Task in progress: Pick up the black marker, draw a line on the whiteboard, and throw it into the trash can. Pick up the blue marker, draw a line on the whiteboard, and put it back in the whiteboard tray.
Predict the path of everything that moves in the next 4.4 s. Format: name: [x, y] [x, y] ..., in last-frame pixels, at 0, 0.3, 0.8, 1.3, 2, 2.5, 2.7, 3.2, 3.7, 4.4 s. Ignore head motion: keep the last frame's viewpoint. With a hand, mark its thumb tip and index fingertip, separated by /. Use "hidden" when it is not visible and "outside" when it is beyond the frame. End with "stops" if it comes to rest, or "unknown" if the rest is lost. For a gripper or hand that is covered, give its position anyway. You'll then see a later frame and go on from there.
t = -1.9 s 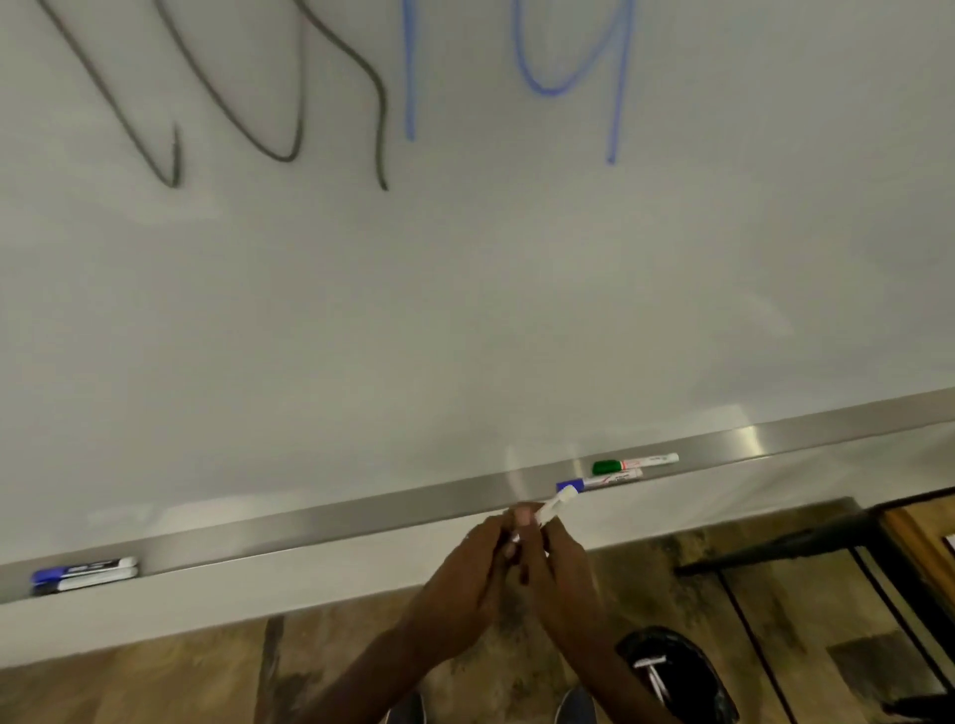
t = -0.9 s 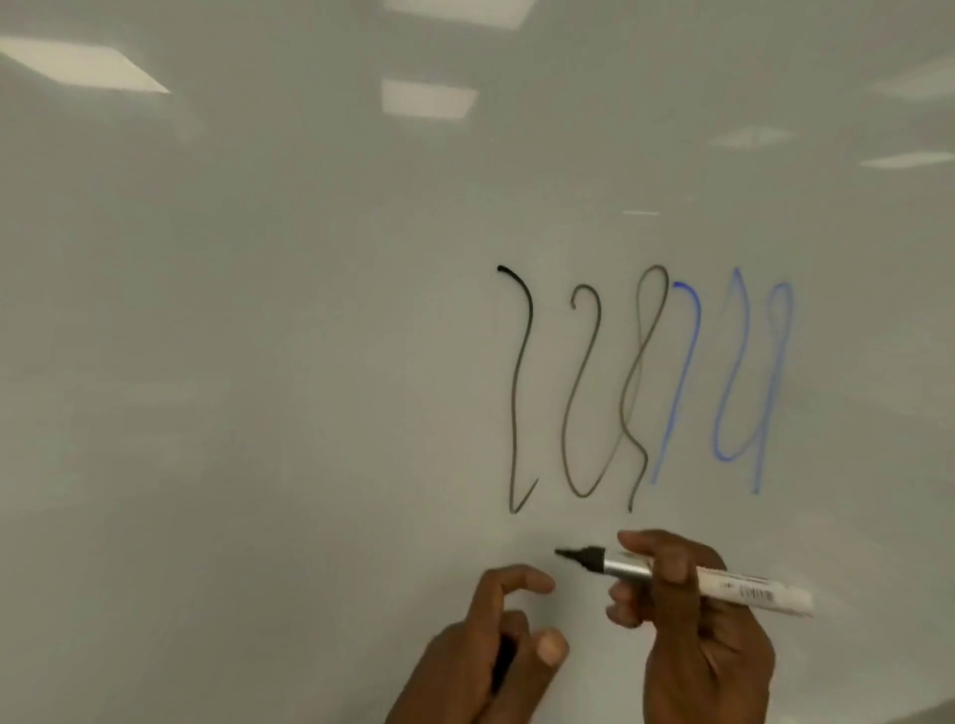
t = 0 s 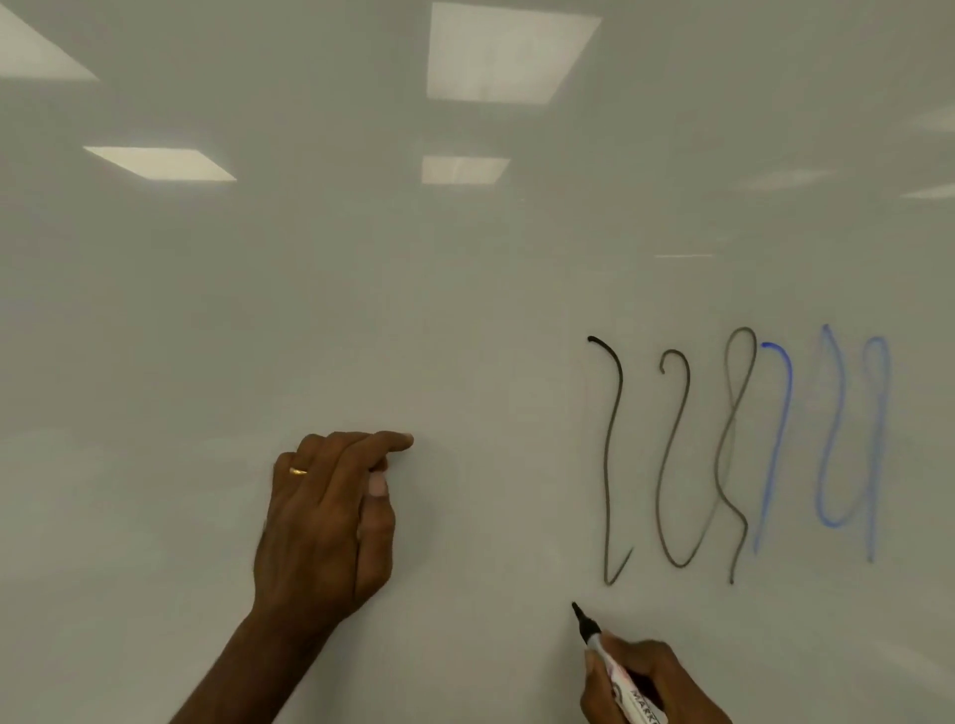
black marker: [616, 675] [567, 486] hidden hidden outside outside outside outside outside hidden
left hand: [365, 473]/[396, 437] [356, 462]/[381, 423] unknown
right hand: outside/[582, 689] [516, 461]/[521, 460] unknown

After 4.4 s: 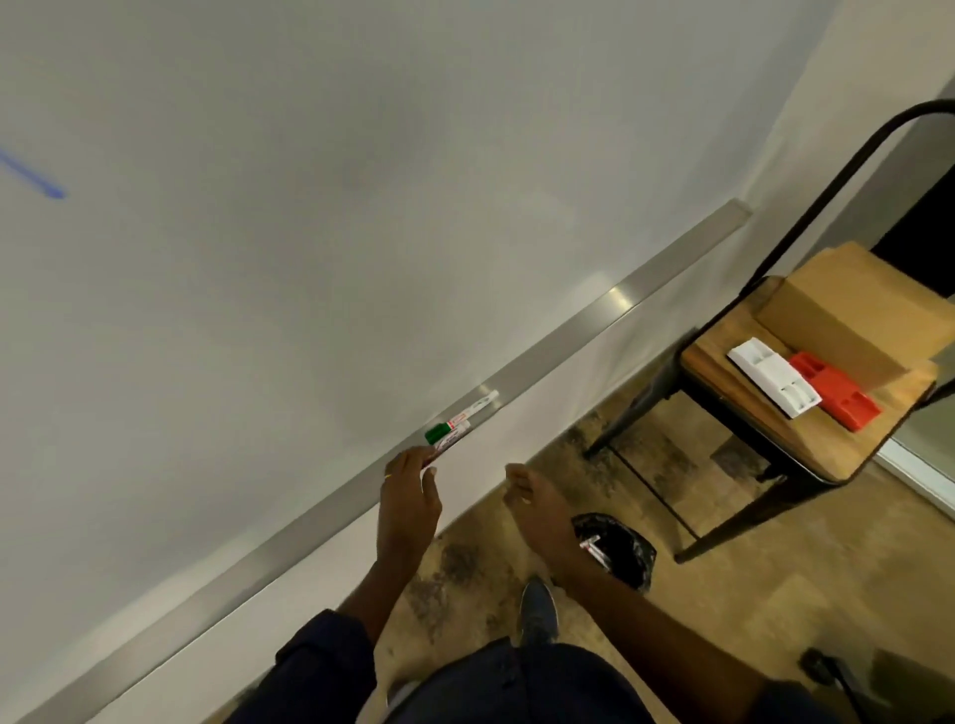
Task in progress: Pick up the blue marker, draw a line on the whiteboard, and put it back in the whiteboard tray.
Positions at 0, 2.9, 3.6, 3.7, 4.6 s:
blue marker: [449, 437] outside outside outside outside

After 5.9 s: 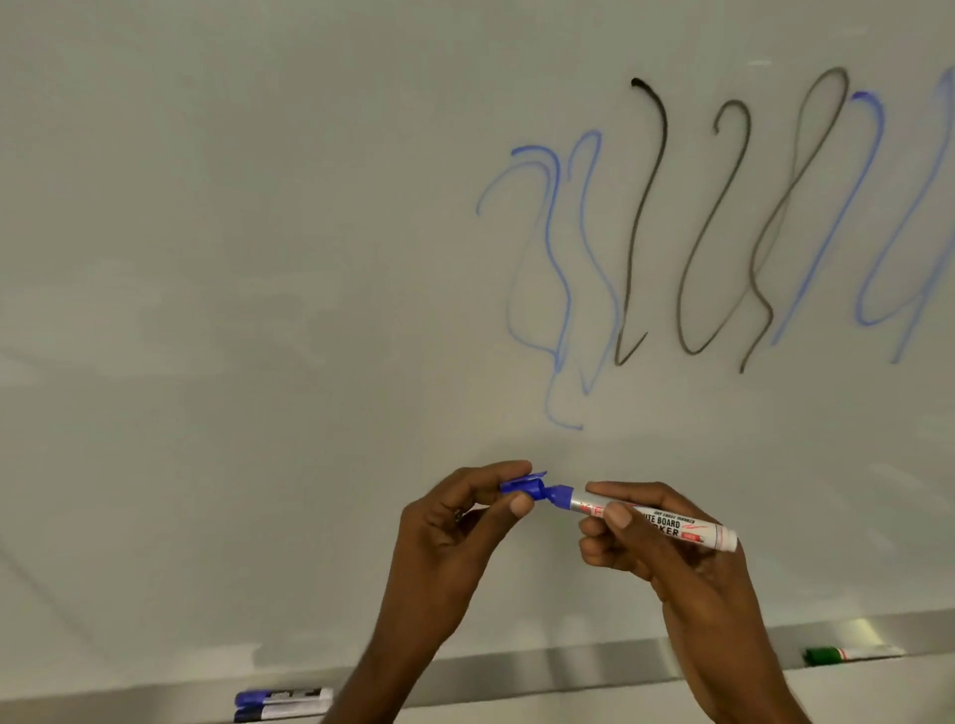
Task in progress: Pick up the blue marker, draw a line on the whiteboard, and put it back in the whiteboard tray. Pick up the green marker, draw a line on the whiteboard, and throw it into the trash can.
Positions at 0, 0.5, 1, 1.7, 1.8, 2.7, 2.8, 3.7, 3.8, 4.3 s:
blue marker: [642, 518] [607, 663] [556, 666] [289, 689] [276, 681] [262, 673] [266, 670] [331, 667] hidden hidden
left hand: [526, 502]/[532, 473] [527, 651]/[547, 639] [486, 695]/[499, 699] [268, 699]/[279, 686] [258, 693]/[272, 681] [250, 703]/[256, 675] [253, 703]/[253, 676] outside/[685, 680] outside/[732, 688] [838, 695]/[837, 653]
right hand: [621, 529]/[587, 489] [619, 707]/[589, 647] [587, 659]/[553, 646] [338, 697]/[332, 680] [325, 689]/[323, 671] [323, 691]/[331, 671] [329, 695]/[336, 674] outside/[717, 705] outside/[761, 719] [856, 700]/[858, 664]

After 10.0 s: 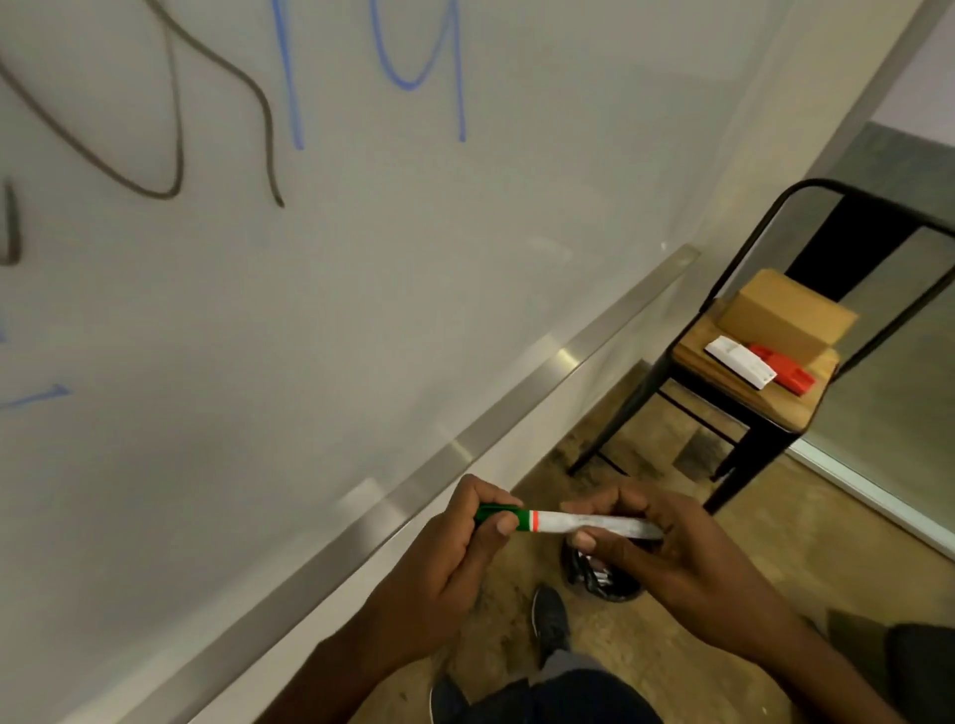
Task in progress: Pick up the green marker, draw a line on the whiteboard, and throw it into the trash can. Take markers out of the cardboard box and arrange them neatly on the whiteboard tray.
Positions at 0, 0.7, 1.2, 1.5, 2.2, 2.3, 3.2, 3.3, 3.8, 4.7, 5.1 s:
green marker: [567, 522] [790, 546] [779, 464] [734, 485] hidden hidden hidden hidden hidden hidden hidden
cardboard box: [786, 316] [786, 316] [786, 316] [786, 316] [786, 316] [786, 316] [793, 313] [793, 311] [821, 300] [791, 306] [796, 304]
left hand: [513, 515]/[523, 513] [738, 480]/[720, 532] [729, 384]/[748, 425] [694, 472]/[696, 472] [666, 498]/[658, 500] [678, 497]/[669, 495] [836, 339]/[813, 325] [850, 332]/[826, 320] [863, 288]/[843, 293] [805, 318]/[786, 278] unknown
right hand: [584, 532]/[570, 520] [789, 542]/[774, 538] [788, 467]/[782, 468] [742, 481]/[736, 476] [752, 519]/[745, 516] [751, 503]/[744, 502] [846, 327]/[849, 315] [844, 326]/[847, 313] [860, 302]/[847, 310] [848, 296]/[846, 295] [845, 297]/[832, 284]

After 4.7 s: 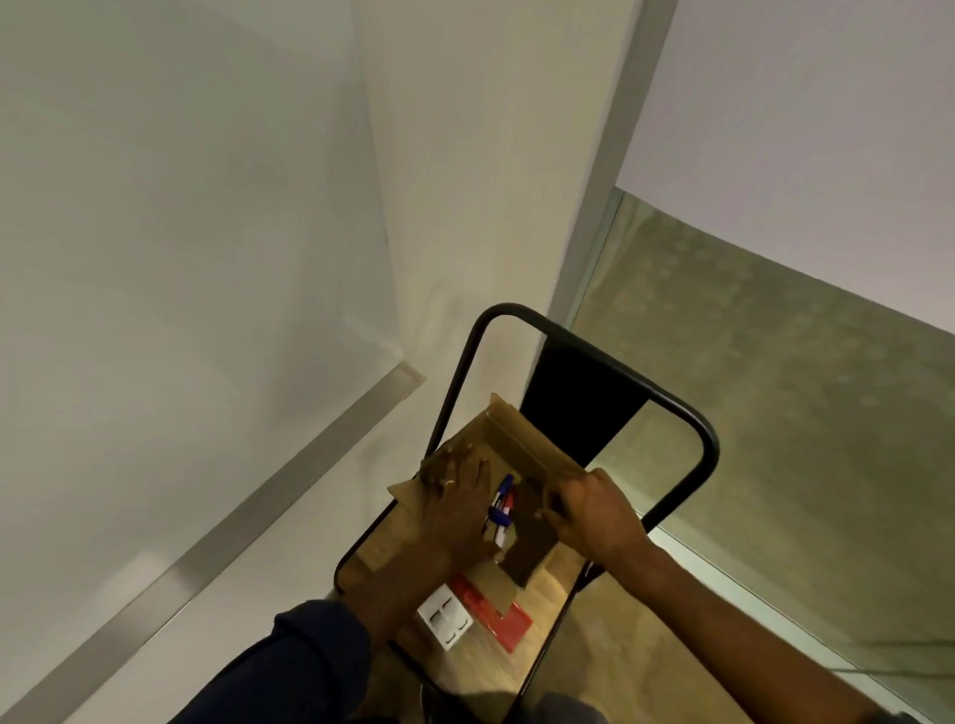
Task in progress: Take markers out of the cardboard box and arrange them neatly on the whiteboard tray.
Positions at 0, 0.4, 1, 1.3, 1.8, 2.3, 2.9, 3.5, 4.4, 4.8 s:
cardboard box: [500, 493] [495, 503] [499, 505] [517, 510] [498, 502] [501, 495] [496, 498] [508, 488] [508, 488] hidden
bunch of markers: [501, 512] [513, 501] [529, 486] [497, 444] [462, 478] [462, 517] [478, 515] [472, 552] outside outside
right hand: [542, 514]/[546, 505] [539, 514]/[535, 478] [552, 480]/[541, 462] [550, 482]/[546, 443] [538, 521]/[517, 454] [584, 446]/[581, 448] [535, 501]/[542, 459] [529, 531]/[508, 551] outside outside

